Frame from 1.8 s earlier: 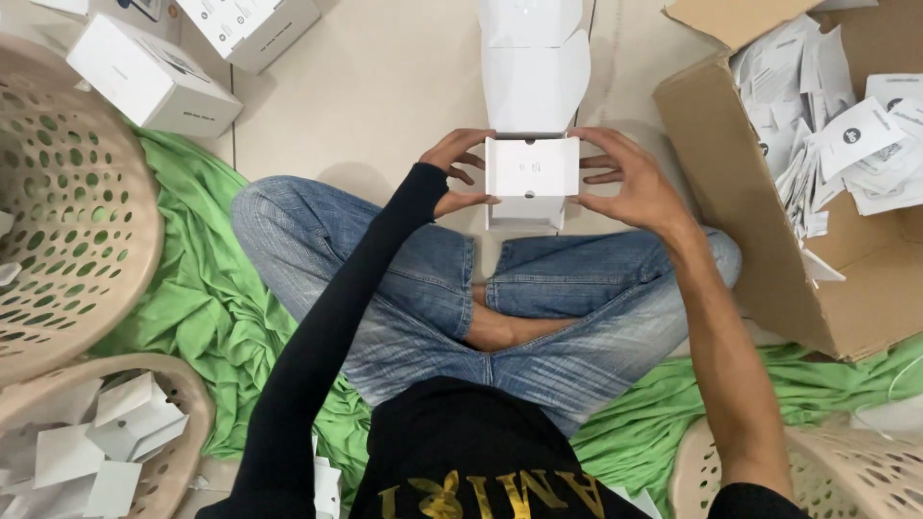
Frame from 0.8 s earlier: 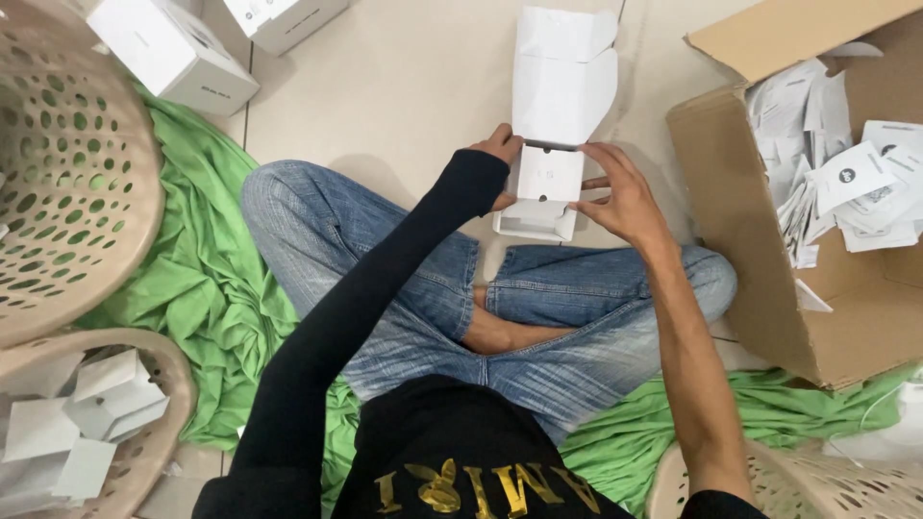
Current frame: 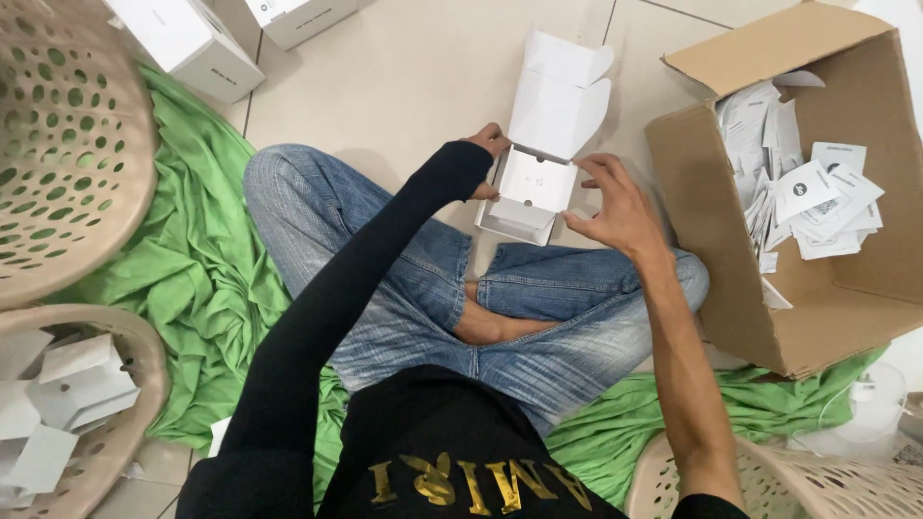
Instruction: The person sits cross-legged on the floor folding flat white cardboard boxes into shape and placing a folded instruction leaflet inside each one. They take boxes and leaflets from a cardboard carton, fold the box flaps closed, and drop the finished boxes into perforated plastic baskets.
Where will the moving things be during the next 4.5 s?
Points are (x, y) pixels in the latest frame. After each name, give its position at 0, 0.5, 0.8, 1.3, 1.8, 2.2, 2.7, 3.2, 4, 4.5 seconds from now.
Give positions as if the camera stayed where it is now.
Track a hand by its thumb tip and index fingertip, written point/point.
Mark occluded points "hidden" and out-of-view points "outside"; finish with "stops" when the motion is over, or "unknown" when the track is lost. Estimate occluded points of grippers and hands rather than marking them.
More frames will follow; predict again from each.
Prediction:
white product box: (526, 195) (521, 202) (531, 196) (553, 175) (561, 198) (545, 207) outside outside hidden hidden
white product box: (303, 17) (303, 17) (303, 17) (303, 17) (303, 17) (303, 17) (303, 17) (303, 17) outside (512, 209)
left hand: (495, 199)/(506, 142) (486, 208)/(497, 163) (508, 204)/(493, 126) (538, 115)/(525, 66) (519, 195)/(526, 126) (498, 150)/(561, 95) (581, 49)/outside (440, 199)/(452, 109) (331, 25)/outside (493, 255)/(493, 177)
right hand: (564, 218)/(576, 163) (552, 229)/(562, 176) (550, 211)/(591, 158) (603, 115)/(626, 78) (590, 192)/(597, 157) (582, 219)/(571, 172) (547, 106)/(544, 91) outside (456, 227)/(474, 182) (538, 224)/(555, 187)

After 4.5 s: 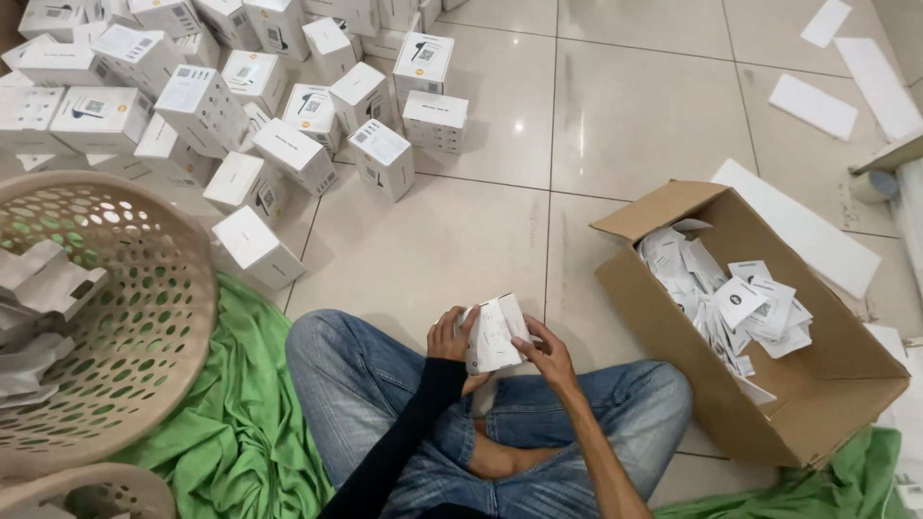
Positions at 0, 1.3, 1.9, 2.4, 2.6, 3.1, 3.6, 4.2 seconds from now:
bunch of white instruction leaflets: hidden hidden (762, 295) (738, 280) (741, 278) (766, 274) (718, 289) (510, 346)
left hand: (486, 376)/(474, 309) (481, 370)/(465, 341) (672, 292)/(689, 263) (724, 280)/(719, 278) (726, 276)/(722, 275) (743, 268)/(738, 271) (696, 289)/(697, 280) (511, 348)/(503, 330)
right hand: (517, 344)/(527, 318) (519, 334)/(522, 304) (760, 306)/(778, 307) (781, 308)/(798, 304) (767, 306)/(789, 300) (779, 295)/(778, 302) (761, 332)/(772, 329) (532, 363)/(556, 327)

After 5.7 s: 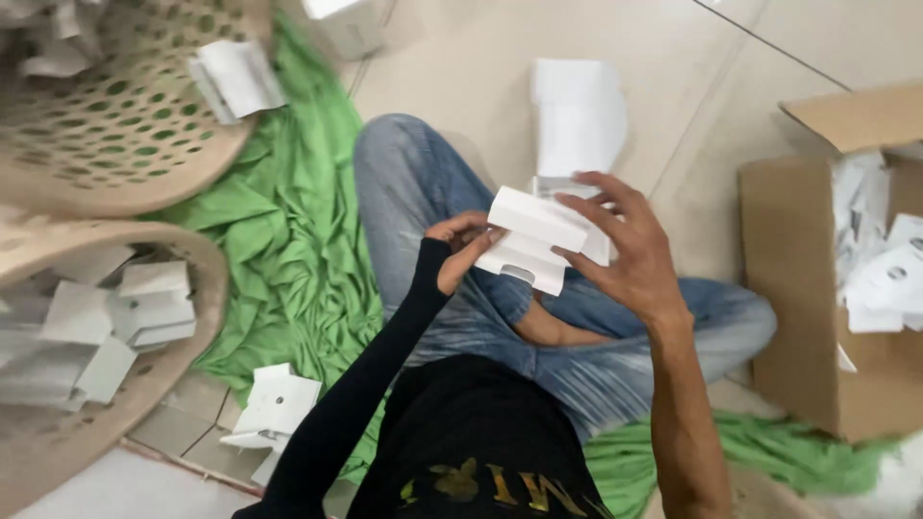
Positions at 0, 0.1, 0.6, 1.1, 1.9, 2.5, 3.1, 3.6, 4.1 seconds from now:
white product box: (574, 176) (574, 176) (565, 226) (579, 208) (584, 203) (584, 203) (589, 203) (571, 206) (580, 205)
white cardboard insert with round holes: (280, 404) (280, 404) (280, 404) (280, 404) (279, 382) (572, 286) (613, 192) (591, 194) (595, 197)
folded white cardboard tray with slot: (537, 239) (559, 269) (564, 229) (575, 208) (582, 205) (582, 205) hidden hidden hidden
left hand: (488, 236)/(491, 224) (530, 257)/(523, 243) (560, 208)/(563, 188) (532, 256)/(532, 225) (272, 425)/(229, 371) (515, 304)/(524, 233) (569, 206)/(590, 150) (553, 205)/(560, 145) (564, 204)/(558, 150)
right hand: (563, 249)/(560, 197) (605, 267)/(594, 237) (616, 211)/(618, 198) (573, 219)/(562, 209) (350, 367)/(311, 329) (611, 317)/(614, 241) (637, 222)/(652, 164) (621, 224)/(635, 163) (624, 230)/(663, 166)

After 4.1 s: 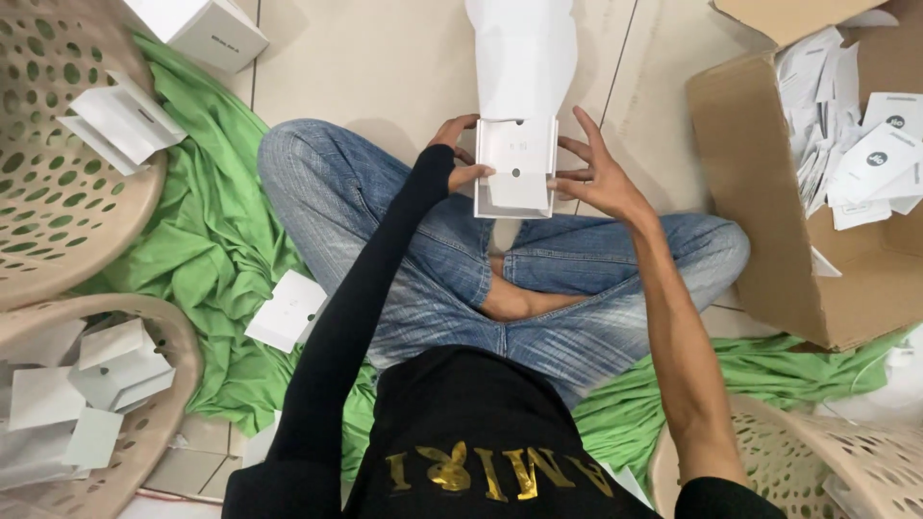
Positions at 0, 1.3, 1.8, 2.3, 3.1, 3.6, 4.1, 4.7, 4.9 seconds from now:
white product box: (515, 166) (525, 145) (517, 167) (580, 6) hidden hidden hidden hidden hidden
white product box: (202, 29) (202, 29) (202, 29) (202, 29) (172, 59) (254, 53) (565, 138) (544, 130) (537, 160)
white cardboard insert with round holes: (516, 159) (519, 186) hidden hidden hidden hidden hidden hidden hidden
left hand: (488, 172)/(470, 116) (489, 154)/(493, 91) (447, 198)/(494, 147) (556, 135)/(565, 65) (238, 113)/outside (282, 88)/outside (530, 182)/(520, 165) (571, 150)/(562, 73) (530, 170)/(558, 101)
right hand: (549, 188)/(577, 109) (561, 160)/(570, 108) (599, 208)/(562, 161) (576, 160)/(607, 101) (483, 242)/(480, 206) (484, 219)/(483, 187) (587, 176)/(616, 141) (583, 192)/(594, 165) (577, 209)/(591, 182)

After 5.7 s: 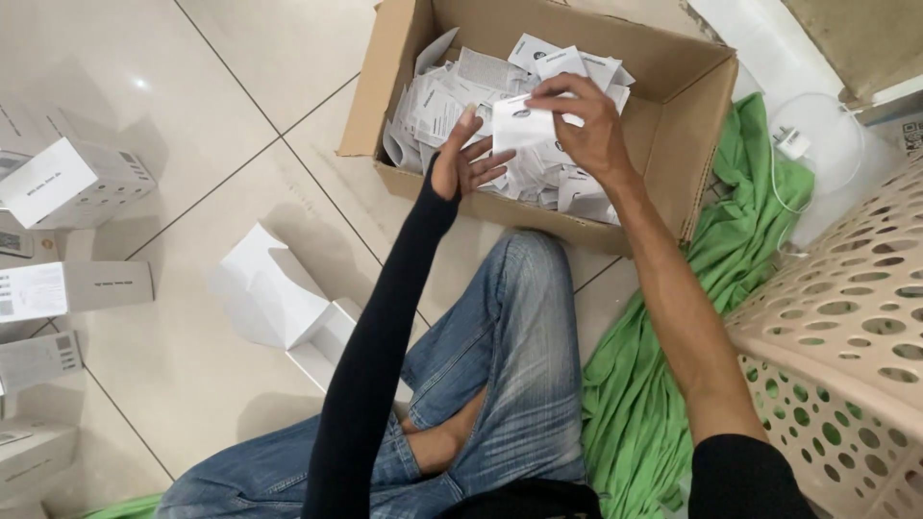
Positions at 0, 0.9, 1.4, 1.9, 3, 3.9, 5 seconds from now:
folded white cardboard tray with slot: outside outside outside outside outside (374, 429) (345, 349)
bunch of white instruction leaflets: (524, 124) (474, 123) (465, 123) (365, 341) (354, 352) (354, 352) hidden
left hand: (478, 129)/(490, 113) (465, 117)/(464, 112) (461, 115)/(459, 109) (370, 342)/(358, 325) outside (324, 475)/(278, 436) outside
right hand: (560, 105)/(536, 93) (486, 144)/(480, 140) (530, 84)/(533, 72) (376, 382)/(375, 325) outside (336, 455)/(314, 447) outside

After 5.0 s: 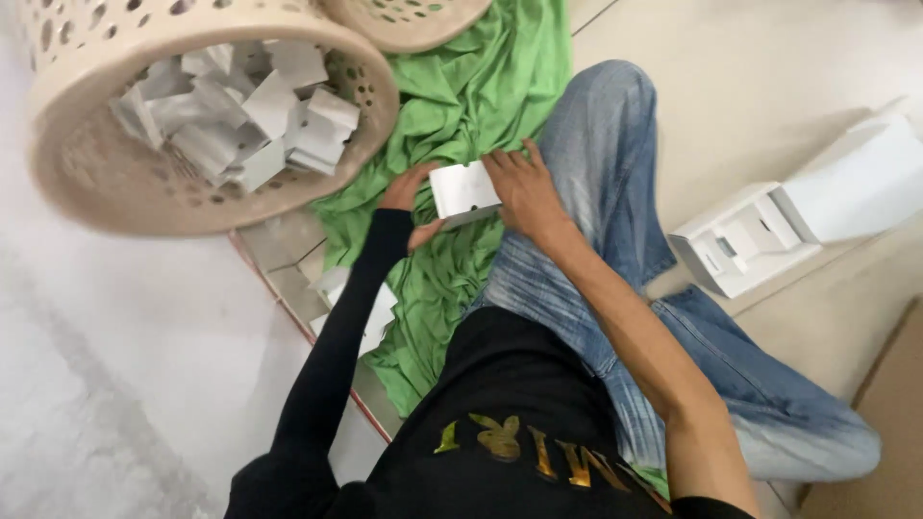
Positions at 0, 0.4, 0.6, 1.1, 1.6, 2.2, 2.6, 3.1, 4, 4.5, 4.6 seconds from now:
white product box: (746, 238) (746, 238) (746, 238) (760, 248) (857, 219) (840, 243) (805, 277) (769, 256) hidden hidden hidden
white product box: outside outside outside outside outside outside outside outside outside (888, 96) (822, 192)
white cardboard insert with round holes: (466, 193) (737, 266) (837, 259) (807, 244) (893, 219) (893, 219) hidden hidden hidden hidden hidden
left hand: (445, 219)/(432, 163) (659, 252)/(710, 195) (760, 241)/(827, 195) (763, 235)/(809, 155) outside (856, 236)/(887, 171) (695, 212)/(801, 205) (780, 234)/(788, 167) (863, 129)/outside (896, 113)/outside (824, 161)/(817, 115)
right hand: (512, 203)/(492, 154) (752, 317)/(795, 257) (831, 302)/(902, 264) (806, 262)/(878, 254) outside (878, 267)/outside (827, 330)/(907, 265) (803, 331)/(897, 283) (748, 256)/(798, 226) (766, 262)/(788, 240) (824, 277)/(841, 262)

